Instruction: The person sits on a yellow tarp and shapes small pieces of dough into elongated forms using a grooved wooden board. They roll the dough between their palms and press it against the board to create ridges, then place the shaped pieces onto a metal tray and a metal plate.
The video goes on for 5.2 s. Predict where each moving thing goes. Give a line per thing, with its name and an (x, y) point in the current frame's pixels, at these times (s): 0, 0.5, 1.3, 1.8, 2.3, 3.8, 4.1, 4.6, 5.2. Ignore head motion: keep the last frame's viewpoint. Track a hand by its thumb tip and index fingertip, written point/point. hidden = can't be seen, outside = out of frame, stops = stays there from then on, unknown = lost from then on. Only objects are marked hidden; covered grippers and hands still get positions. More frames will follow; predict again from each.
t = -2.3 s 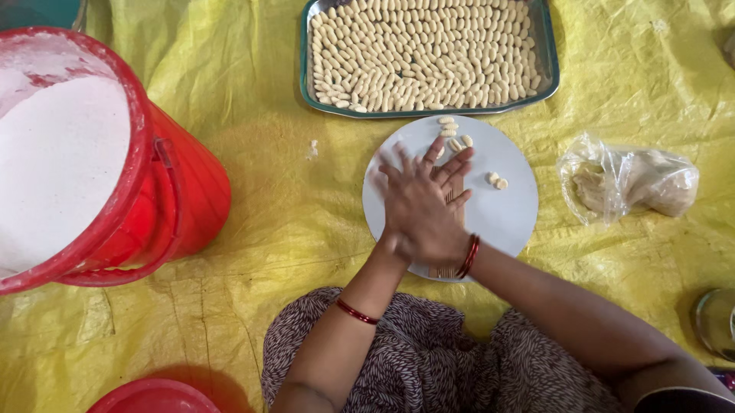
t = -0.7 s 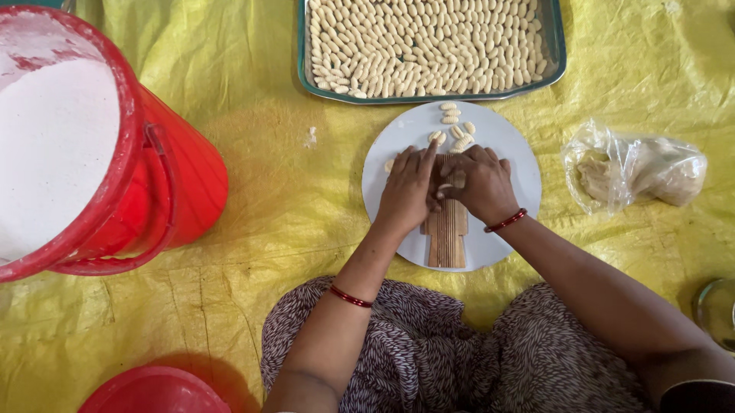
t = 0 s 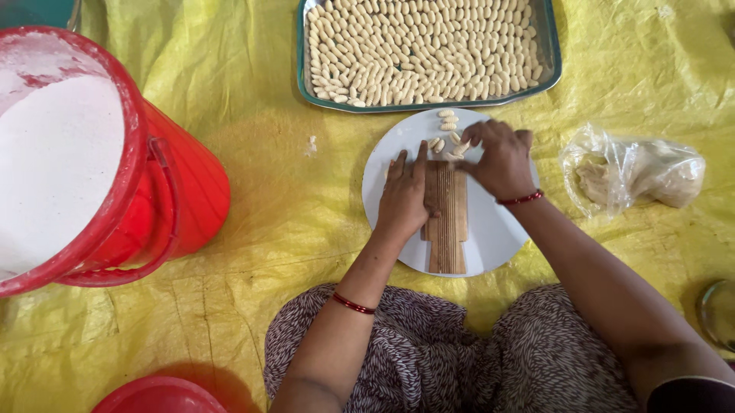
small dough piece: hidden (491, 173) hidden hidden hidden hidden (451, 164) (451, 164) hidden
left hand: (438, 213)/(423, 142) (443, 198)/(431, 143) (390, 161)/(432, 135) (376, 164)/(426, 132) (388, 167)/(431, 161) (438, 219)/(422, 144) (433, 220)/(424, 149) (425, 207)/(426, 159) (455, 157)/(460, 128)
right hand: (454, 168)/(464, 143) (488, 181)/(499, 170) (379, 218)/(370, 155) (371, 239)/(361, 167) (378, 233)/(358, 166) (441, 171)/(451, 151) (447, 151)/(459, 136) (486, 177)/(493, 153) (409, 189)/(414, 132)

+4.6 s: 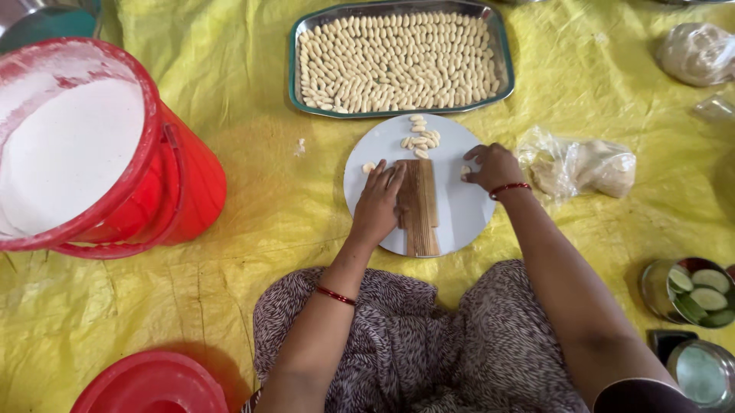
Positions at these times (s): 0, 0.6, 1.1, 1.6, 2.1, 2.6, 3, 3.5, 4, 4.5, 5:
small dough piece: (465, 171) hidden hidden hidden hidden (383, 196) (373, 199) (416, 195) (416, 177) hidden hidden
small dough piece: (369, 168) (369, 168) (369, 168) (369, 168) (369, 168) (369, 168) (369, 168) (369, 168) (369, 168) (376, 171) (383, 175)
left hand: (405, 206)/(403, 161) (424, 154)/(431, 132) (382, 152)/(418, 137) (366, 153)/(398, 128) (362, 155)/(399, 147) (345, 154)/(394, 138) (327, 167)/(362, 150) (417, 208)/(407, 154) (417, 214)/(407, 151) (388, 185)/(383, 165) (401, 153)/(423, 145)
right hand: (459, 179)/(464, 158) (385, 182)/(387, 131) (382, 185)/(374, 130) (343, 194)/(343, 129) (343, 218)/(328, 157) (378, 178)/(373, 158) (376, 198)/(377, 188) (418, 196)/(421, 187) (413, 174)/(423, 153) (433, 148)/(443, 137) (411, 151)/(401, 121)

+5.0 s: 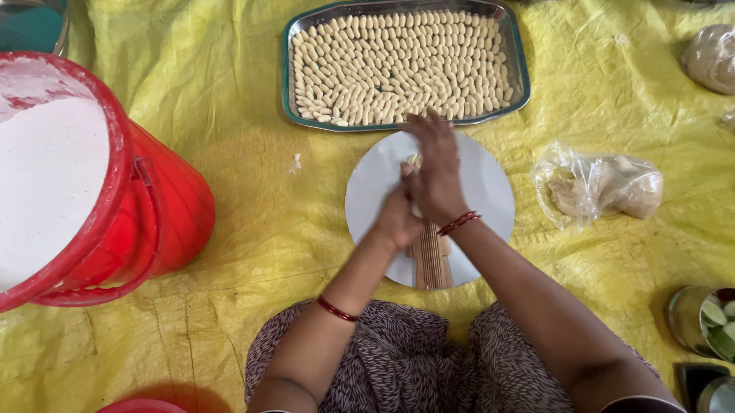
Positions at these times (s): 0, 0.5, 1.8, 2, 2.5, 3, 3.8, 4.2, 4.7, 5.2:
small dough piece: (387, 195) (395, 199) (427, 201) (431, 201) (447, 179) (463, 156) hidden hidden hidden hidden
left hand: (405, 165)/(428, 156) (355, 162)/(401, 145) (413, 197)/(409, 209) (411, 200)/(405, 209) (414, 199)/(404, 212) (378, 191)/(373, 195) (399, 164)/(427, 142) (374, 175)/(413, 150) (412, 182)/(416, 150) (374, 187)/(433, 172)
right hand: (417, 166)/(406, 135) (405, 209)/(401, 188) (417, 202)/(411, 189) (419, 207)/(418, 196) (423, 204)/(420, 199) (480, 148)/(467, 159) (388, 211)/(380, 156) (372, 222)/(362, 161) (348, 230)/(354, 153) (361, 250)/(354, 174)

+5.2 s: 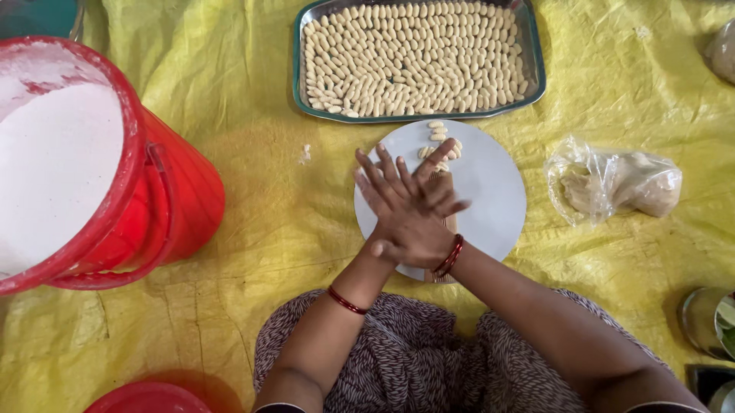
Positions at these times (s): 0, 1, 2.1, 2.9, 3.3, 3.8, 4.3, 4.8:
left hand: (383, 180)/(443, 166) (416, 205)/(409, 162) (416, 208)/(413, 149) (400, 160)/(433, 137) (400, 177)/(414, 141) (398, 170)/(437, 152) (383, 160)/(429, 165) (369, 141)/(414, 130)
right hand: (369, 242)/(364, 166) (444, 191)/(449, 182) (438, 193)/(452, 170) (400, 190)/(378, 143) (365, 221)/(361, 154) (362, 225)/(368, 145) (390, 160)/(415, 137) (414, 202)/(415, 189)

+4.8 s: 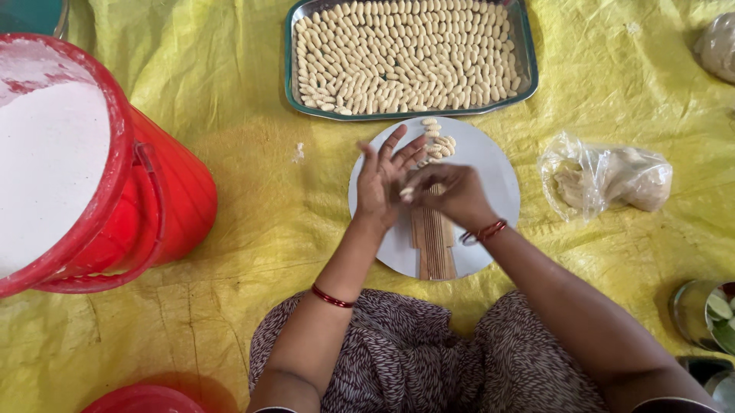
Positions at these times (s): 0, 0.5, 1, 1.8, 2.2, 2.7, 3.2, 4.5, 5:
rectangular steel tray of shaped dough: (410, 55) (410, 55) (410, 55) (410, 55) (410, 55) (410, 55) (410, 55) outside outside
large round steel plate: hidden hidden hidden outside outside (383, 44) (313, 70) (304, 105) (369, 99)
small dough piece: (407, 193) (431, 203) (432, 180) hidden hidden hidden hidden hidden hidden
left hand: (363, 138)/(408, 127) (416, 222)/(399, 170) (417, 223)/(403, 175) (384, 164)/(384, 155) (374, 171)/(374, 162) (356, 158)/(339, 146) (316, 175)/(291, 164) (310, 184)/(289, 174) (349, 154)/(327, 145)
right hand: (409, 199)/(409, 186) (429, 210)/(435, 194) (432, 174)/(446, 155) (444, 16)/(444, 4) outside (463, 106)/(464, 98) (505, 156)/(503, 137) (402, 9)/(416, 4) (464, 96)/(462, 107)

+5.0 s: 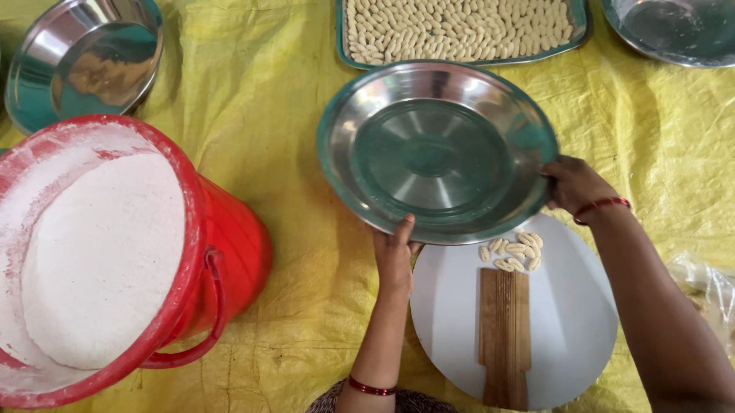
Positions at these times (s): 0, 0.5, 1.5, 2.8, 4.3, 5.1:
large round steel plate: (436, 154) (470, 162) (444, 116) (487, 125) (420, 127) (427, 95)
ridged dough piece: (514, 214) (514, 214) (514, 214) (514, 214) hidden (463, 139)
left hand: (410, 218)/(387, 200) (417, 216)/(379, 199) (396, 202)/(375, 181) (398, 235)/(389, 211) (418, 211)/(409, 198) (445, 222)/(429, 202)
right hand: (544, 163)/(540, 173) (579, 180)/(576, 188) (546, 121)/(541, 124) (555, 54)/outside (515, 200)/(520, 188) (466, 129)/(476, 122)

